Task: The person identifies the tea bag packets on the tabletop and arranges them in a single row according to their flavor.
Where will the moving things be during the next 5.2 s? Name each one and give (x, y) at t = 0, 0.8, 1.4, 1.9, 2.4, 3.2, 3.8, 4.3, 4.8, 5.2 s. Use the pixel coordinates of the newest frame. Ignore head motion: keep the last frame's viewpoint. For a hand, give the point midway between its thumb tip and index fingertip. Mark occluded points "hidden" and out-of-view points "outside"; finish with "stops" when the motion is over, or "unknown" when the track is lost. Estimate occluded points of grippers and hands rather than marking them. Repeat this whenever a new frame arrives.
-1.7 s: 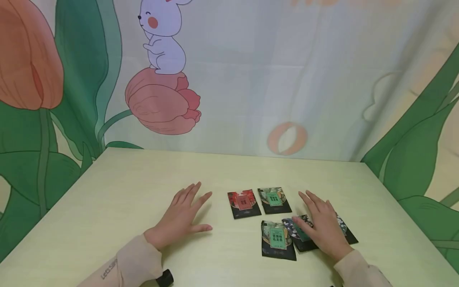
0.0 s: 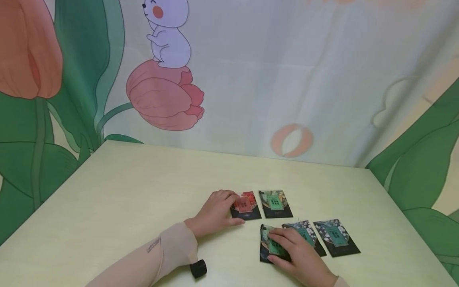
red and black tea packet: (245, 206) (245, 206) (241, 211) (237, 214) (232, 218) (224, 223) (217, 227) (211, 229) (205, 232) (204, 233)
left hand: (242, 204) (241, 206) (237, 211) (233, 214) (228, 218) (222, 223) (215, 225) (209, 227) (202, 232) (201, 233)

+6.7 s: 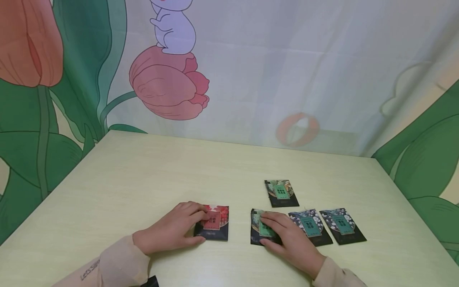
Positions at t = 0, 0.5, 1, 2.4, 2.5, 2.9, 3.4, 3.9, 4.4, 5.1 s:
green and black tea packet: (267, 227) (261, 226) (254, 225) (245, 225) stops
right hand: (257, 222) (251, 221) (245, 220) (236, 219) (237, 218) (245, 208) (260, 196) (274, 191) (275, 192) (274, 195)

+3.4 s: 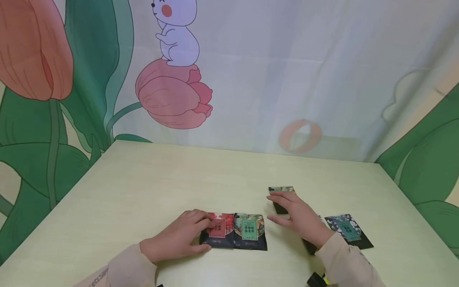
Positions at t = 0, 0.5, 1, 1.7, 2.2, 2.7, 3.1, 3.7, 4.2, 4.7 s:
green and black tea packet: (285, 200) (286, 200) (285, 199) (284, 201) (281, 202) (280, 204) (279, 205) (277, 208) (276, 211) (276, 213)
right hand: (265, 202) (278, 197) (279, 198) (279, 201) (275, 203) (274, 203) (273, 205) (272, 208) unknown

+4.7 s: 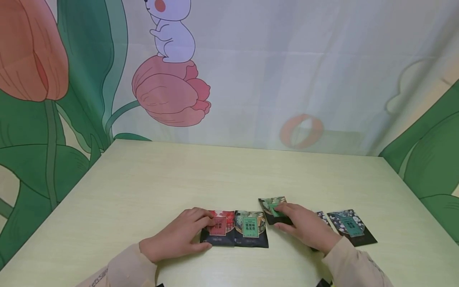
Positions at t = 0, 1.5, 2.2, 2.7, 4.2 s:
green and black tea packet: (277, 210) (282, 229) stops
right hand: (271, 210) (274, 229) (281, 227) (303, 222) (301, 228)

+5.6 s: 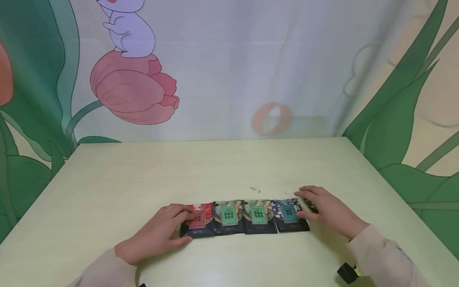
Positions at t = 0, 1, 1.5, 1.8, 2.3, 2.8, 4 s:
teal floral tea packet: (321, 203) (321, 203) (321, 204) (320, 206) (317, 210) stops
right hand: (291, 199) (305, 198) (304, 199) (304, 199) (302, 204) stops

